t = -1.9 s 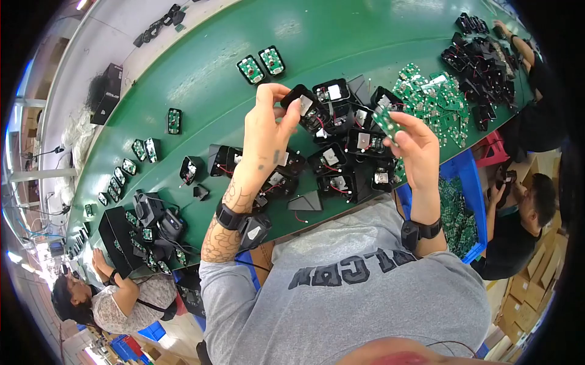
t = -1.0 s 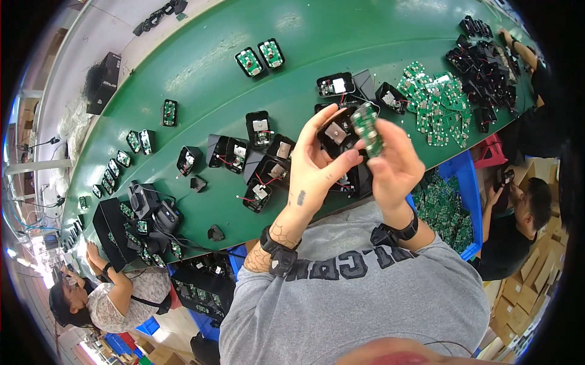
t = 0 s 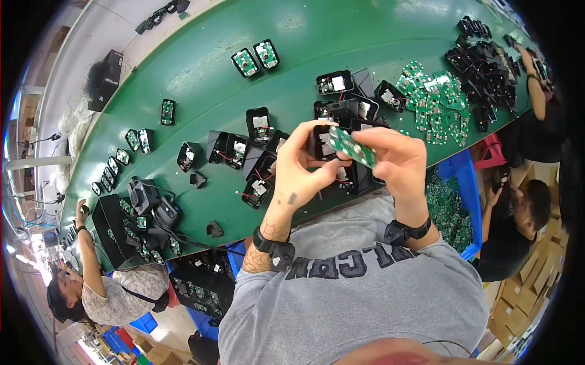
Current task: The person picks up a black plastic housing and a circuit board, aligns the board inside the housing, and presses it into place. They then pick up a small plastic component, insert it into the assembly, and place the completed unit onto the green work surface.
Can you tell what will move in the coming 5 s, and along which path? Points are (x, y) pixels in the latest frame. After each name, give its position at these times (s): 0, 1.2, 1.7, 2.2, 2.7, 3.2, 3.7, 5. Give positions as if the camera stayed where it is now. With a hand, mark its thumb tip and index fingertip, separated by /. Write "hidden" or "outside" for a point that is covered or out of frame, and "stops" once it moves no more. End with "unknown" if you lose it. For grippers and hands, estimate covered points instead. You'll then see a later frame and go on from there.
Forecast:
black plastic housing: (329, 143) (325, 146) (338, 154) (342, 157) (344, 158) (343, 154) (339, 152) (345, 160)
green circuit board: (352, 147) (366, 144) (363, 141) (361, 144) (355, 147) (341, 153) (337, 152) (346, 160)
left hand: (339, 162)/(332, 124) (324, 161)/(320, 127) (334, 165)/(331, 132) (344, 170)/(339, 138) (345, 172)/(339, 136) (343, 173)/(338, 123) (335, 162)/(332, 119) (339, 155)/(341, 126)
right hand: (373, 161)/(356, 126) (367, 179)/(376, 137) (363, 174)/(377, 147) (364, 178)/(378, 150) (358, 177)/(372, 149) (360, 170)/(359, 156) (363, 168)/(350, 152) (352, 193)/(350, 141)

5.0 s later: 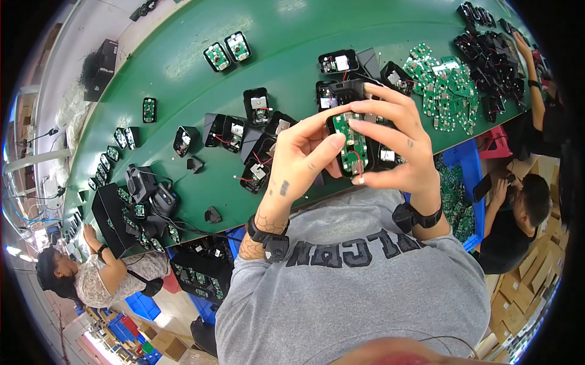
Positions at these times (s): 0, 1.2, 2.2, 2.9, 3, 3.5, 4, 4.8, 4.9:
black plastic housing: (349, 143) (351, 144) (334, 143) (336, 130) (338, 130) (333, 132) (334, 137) stops
green circuit board: (350, 143) (350, 145) (334, 143) (336, 130) (338, 130) (337, 136) (344, 143) stops
left hand: (343, 137)/(345, 107) (343, 153)/(344, 113) (330, 143)/(325, 108) (337, 136)/(328, 105) (338, 137)/(329, 106) (331, 144)/(305, 115) (339, 149)/(313, 122) (342, 152)/(318, 126) (343, 153)/(319, 127)
right hand: (356, 178)/(355, 122) (355, 156)/(345, 107) (353, 153)/(342, 111) (353, 147)/(357, 139) (351, 146)/(355, 139) (357, 147)/(361, 142) (356, 146)/(362, 145) stops

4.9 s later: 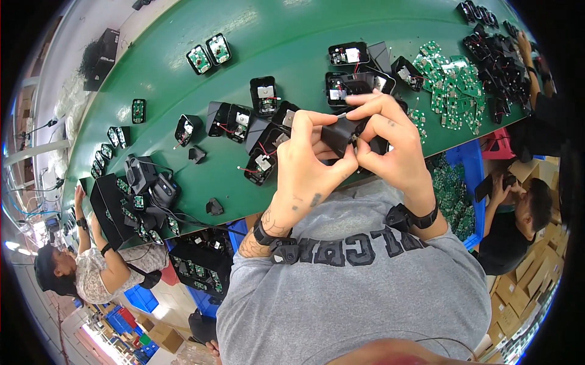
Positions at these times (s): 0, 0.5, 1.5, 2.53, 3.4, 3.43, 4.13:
black plastic housing: (342, 134) (340, 138) (336, 136) (279, 49) (248, 42) stops
green circuit board: (354, 139) (351, 142) (342, 137) (282, 50) (248, 42) stops
black plastic housing: (348, 54) (348, 54) (348, 54) (348, 54) (344, 57) (343, 54) (337, 121)
green circuit board: hidden hidden hidden hidden (439, 66) (439, 66) (370, 138)
left hand: (352, 148)/(329, 120) (349, 151)/(327, 126) (340, 150)/(317, 124) (275, 56)/(268, 39) (348, 63)/(351, 46) (343, 58)/(346, 43) (335, 121)/(332, 83)
right hand: (364, 141)/(373, 143) (359, 150)/(367, 147) (360, 150)/(362, 140) (420, 109)/(416, 93) (446, 69)/(447, 57) (446, 71)/(448, 58) (381, 128)/(378, 106)

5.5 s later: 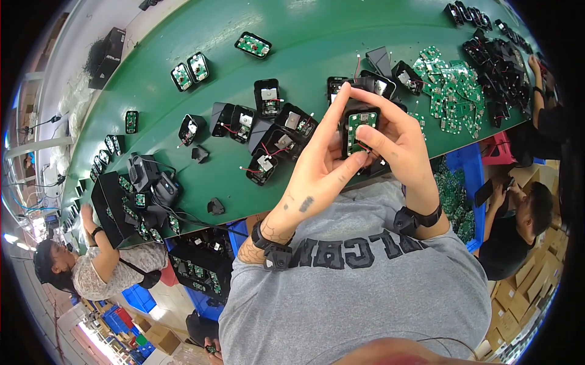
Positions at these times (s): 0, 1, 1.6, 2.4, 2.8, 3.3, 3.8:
black plastic housing: (362, 133) (361, 123) (376, 195) (377, 190) (350, 112) (363, 116) (353, 101)
green circuit board: (362, 133) (362, 122) (379, 205) (377, 198) (354, 121) (365, 113) (363, 101)
left hand: (366, 155)/(338, 87) (367, 151)/(338, 88) (367, 207)/(344, 117) (372, 180)/(349, 125) (364, 132)/(320, 81) (352, 129)/(339, 98) (352, 127)/(331, 95)
right hand: (358, 131)/(351, 93) (370, 116)/(368, 76) (384, 191)/(383, 174) (372, 165)/(369, 124) (361, 134)/(363, 123) (376, 120)/(378, 118) (372, 126)/(374, 124)

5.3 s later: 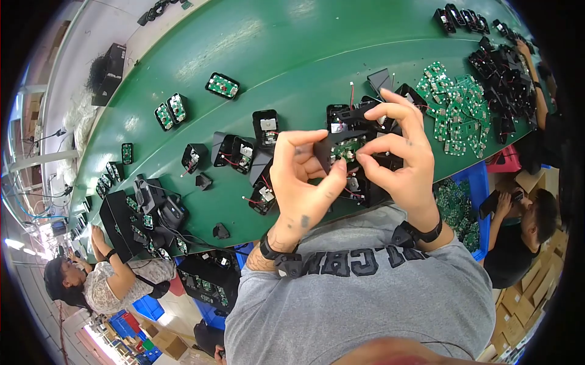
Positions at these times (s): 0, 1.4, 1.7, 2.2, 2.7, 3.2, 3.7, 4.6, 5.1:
black plastic housing: (342, 151) (261, 59) stops
green circuit board: (346, 151) (267, 56) stops
black plastic housing: (412, 98) (412, 98) (412, 104) (384, 153) (362, 159) (338, 164) (339, 157) (349, 161) (359, 162)
green circuit board: hidden hidden hidden hidden hidden (437, 74) (379, 169) (354, 164) (362, 165)
left hand: (344, 163)/(322, 134) (270, 70)/(266, 54) (323, 159)/(331, 139) (366, 165)/(359, 124) (345, 170)/(333, 133) (297, 146)/(337, 134) (304, 139)/(340, 132) (355, 171)/(346, 121) (361, 175)/(343, 115)
right hand: (369, 156)/(370, 149) (423, 105)/(423, 97) (415, 107)/(418, 91) (394, 148)/(394, 136) (409, 143)/(408, 135) (432, 78)/(440, 65) (377, 193)/(389, 167) (381, 181)/(365, 164) (367, 162)/(353, 134)

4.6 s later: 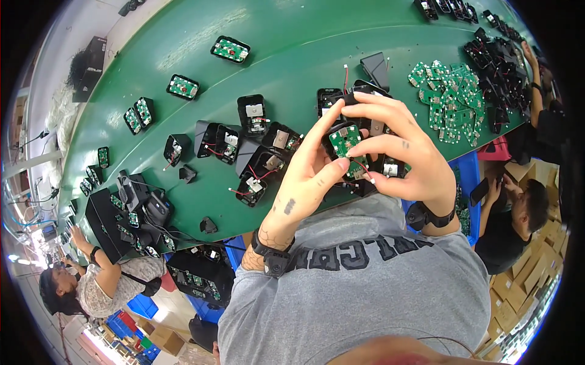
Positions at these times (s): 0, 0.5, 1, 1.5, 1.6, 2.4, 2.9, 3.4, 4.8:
black plastic housing: (346, 149) (355, 150) (370, 146) (367, 145) (365, 147) (346, 134) (359, 156) (339, 147) (343, 164)
green circuit board: (348, 151) (356, 152) (371, 147) (368, 145) (366, 146) (350, 136) (359, 155) (351, 149) (344, 163)
left hand: (350, 159)/(338, 105) (356, 163)/(336, 99) (368, 169)/(343, 101) (367, 168)/(342, 104) (365, 168)/(345, 108) (364, 153)/(327, 98) (362, 164)/(346, 130) (343, 161)/(325, 129) (333, 163)/(347, 144)
right hand: (377, 169)/(360, 151) (362, 149)/(347, 119) (373, 138)/(366, 110) (372, 136)/(369, 110) (371, 139)/(367, 115) (367, 164)/(369, 148) (376, 152)/(379, 151) (366, 157)/(372, 153) (378, 177)/(367, 172)

